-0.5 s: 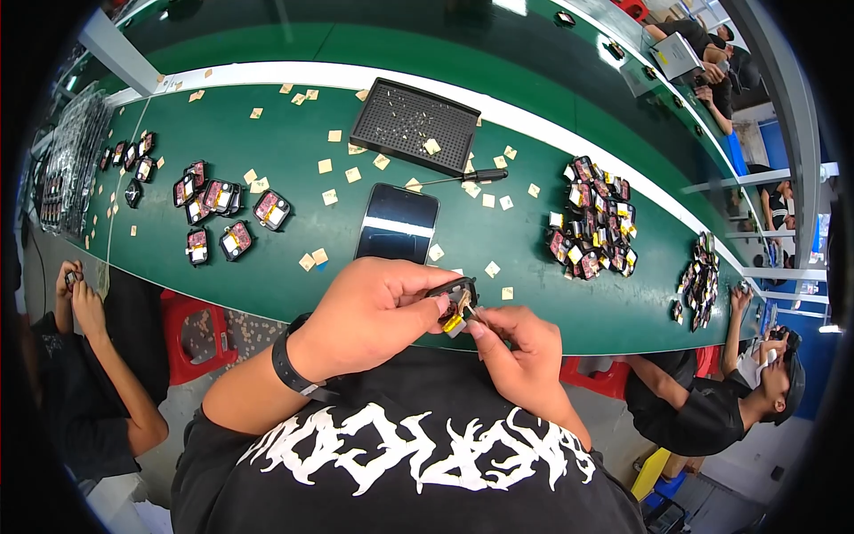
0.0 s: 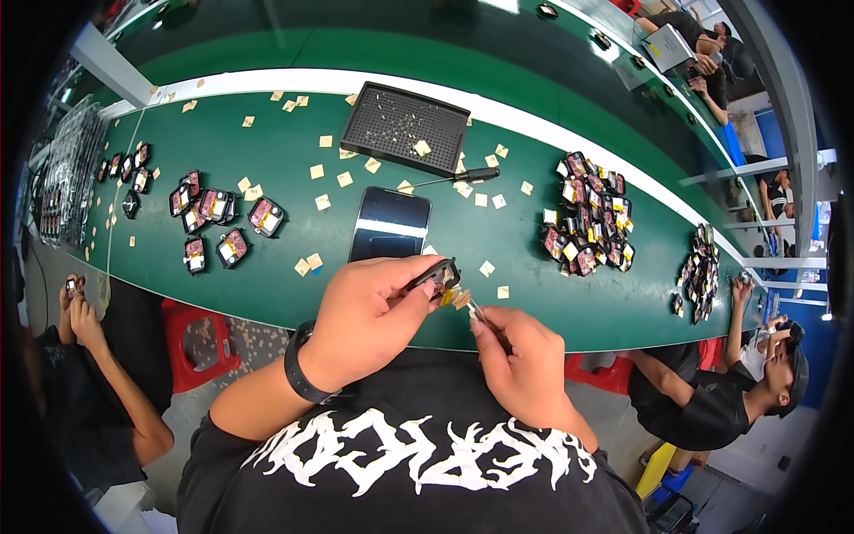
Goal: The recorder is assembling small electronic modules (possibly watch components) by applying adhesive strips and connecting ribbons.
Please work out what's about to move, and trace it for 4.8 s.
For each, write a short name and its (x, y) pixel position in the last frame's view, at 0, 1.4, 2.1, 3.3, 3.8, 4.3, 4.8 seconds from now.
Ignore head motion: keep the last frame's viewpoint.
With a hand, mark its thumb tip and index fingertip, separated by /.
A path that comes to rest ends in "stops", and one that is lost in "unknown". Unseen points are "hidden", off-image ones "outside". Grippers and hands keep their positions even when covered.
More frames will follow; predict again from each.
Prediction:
small black electronic module: (435, 282) (450, 306) (451, 310) (448, 305) (446, 306) (452, 303) (454, 317)
metal tweezers: (484, 319) (493, 357) (492, 357) hidden hidden hidden hidden
tan adhesive backing paper: (462, 299) (471, 356) (467, 364) (519, 320) (510, 317) (504, 323) (530, 278)
left hand: (429, 288)/(442, 263) (441, 316)/(460, 284) (434, 326)/(457, 286) (444, 315)/(460, 285) (446, 311)/(458, 293) (446, 314)/(463, 285) (445, 330)/(467, 302)
right hand: (479, 329)/(484, 314) (458, 351)/(473, 328) (445, 343)/(478, 320) (479, 326)/(479, 311) (477, 320)/(483, 308) (470, 321)/(478, 309) (469, 314)/(487, 301)

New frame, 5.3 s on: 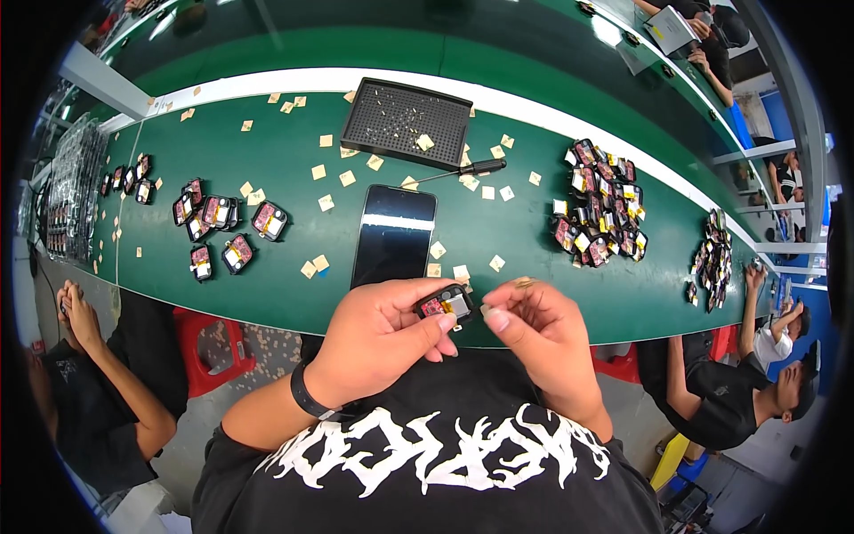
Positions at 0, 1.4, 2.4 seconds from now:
small black electronic module: (444, 304) (444, 337) (458, 309)
metal tweezers: hidden (474, 347) (564, 343)
tan adhesive backing paper: (523, 283) (512, 358) (622, 299)
left hand: (447, 323)/(462, 289) (413, 356)/(457, 302) (433, 317)/(468, 277)
right hand: (491, 315)/(489, 300) (492, 364)/(485, 351) (548, 361)/(560, 335)

